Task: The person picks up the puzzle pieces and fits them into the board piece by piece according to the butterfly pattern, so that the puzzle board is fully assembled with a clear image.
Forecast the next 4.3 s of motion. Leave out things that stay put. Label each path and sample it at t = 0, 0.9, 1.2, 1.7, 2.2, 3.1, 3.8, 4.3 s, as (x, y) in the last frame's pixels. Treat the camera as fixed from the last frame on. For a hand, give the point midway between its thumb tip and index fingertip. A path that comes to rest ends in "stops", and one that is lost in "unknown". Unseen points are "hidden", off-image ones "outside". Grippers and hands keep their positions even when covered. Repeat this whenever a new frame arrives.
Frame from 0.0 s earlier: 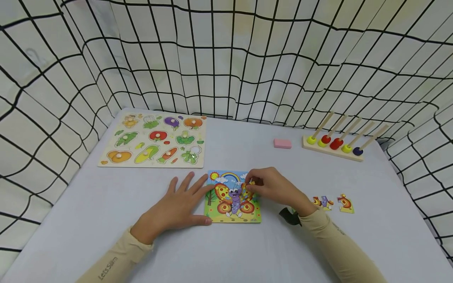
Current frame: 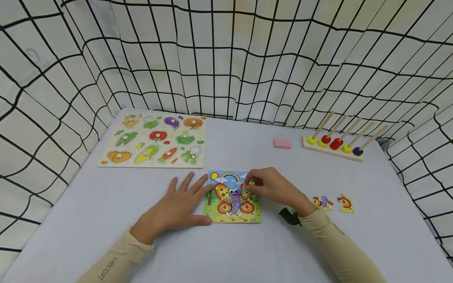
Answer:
right hand: (237, 187) (235, 190) (235, 190) (236, 192) (237, 193) (238, 193) (238, 194) (255, 191)

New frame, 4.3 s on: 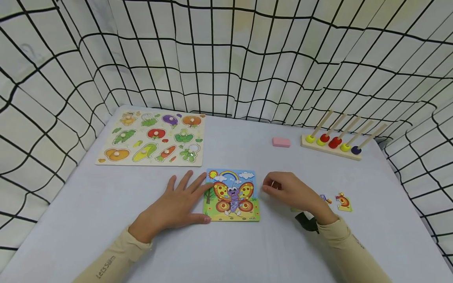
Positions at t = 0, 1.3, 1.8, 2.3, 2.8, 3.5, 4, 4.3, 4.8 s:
green corner puzzle piece: (295, 209) (295, 209) (295, 209) (296, 202) (297, 203) (295, 203) (293, 201) (291, 201) (289, 202)
right hand: (254, 189) (282, 198) (280, 201) (280, 203) (280, 203) (279, 203) (279, 196) (280, 194) (281, 197)

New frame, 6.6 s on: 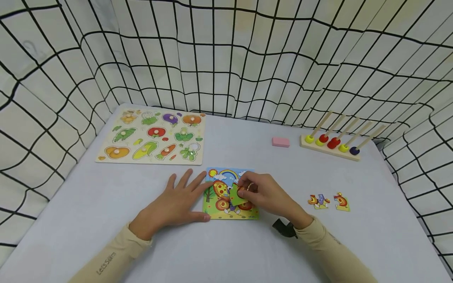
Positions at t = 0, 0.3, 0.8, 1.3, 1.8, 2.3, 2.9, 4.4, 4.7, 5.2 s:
green corner puzzle piece: (238, 194) (227, 197) (215, 204) stops
right hand: (229, 191) (220, 194) (211, 200) (210, 202) (210, 202) (210, 201) (209, 203) (214, 210) (212, 211) (209, 216)

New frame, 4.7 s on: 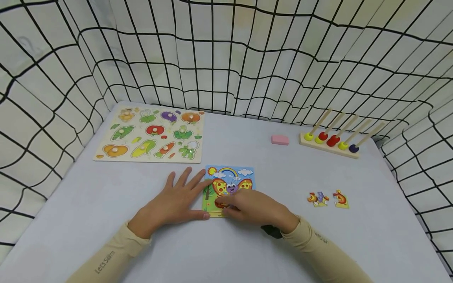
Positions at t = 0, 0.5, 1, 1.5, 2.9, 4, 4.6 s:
right hand: (212, 209) (209, 214) (227, 200) (270, 184) (303, 190) (301, 198) (301, 199)

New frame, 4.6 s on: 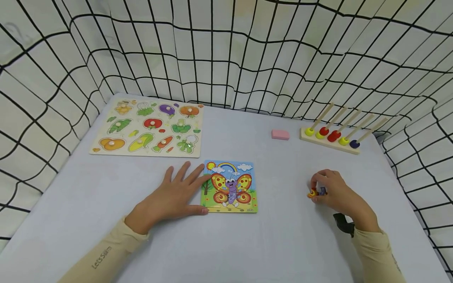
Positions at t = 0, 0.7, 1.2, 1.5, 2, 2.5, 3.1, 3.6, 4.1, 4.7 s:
purple butterfly body puzzle piece: (318, 192) (317, 191) (316, 192) (317, 192) (318, 193) (318, 195) (301, 189) (284, 188) (264, 190) (255, 190)
right hand: (301, 194) (300, 194) (300, 195) (300, 192) (307, 194) (313, 191) (297, 187) (282, 186) (263, 188) (253, 187)

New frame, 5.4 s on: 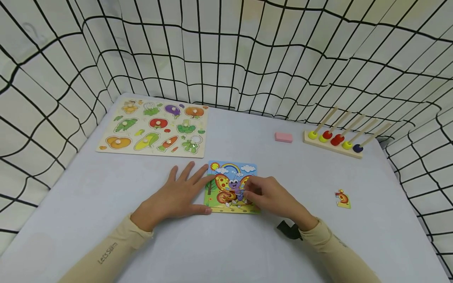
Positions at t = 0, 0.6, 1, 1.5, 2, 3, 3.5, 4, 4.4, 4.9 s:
right hand: (235, 194) (232, 197) (233, 197) (232, 197) (230, 198) (229, 200) (228, 201) (232, 199) (243, 194) (264, 190)

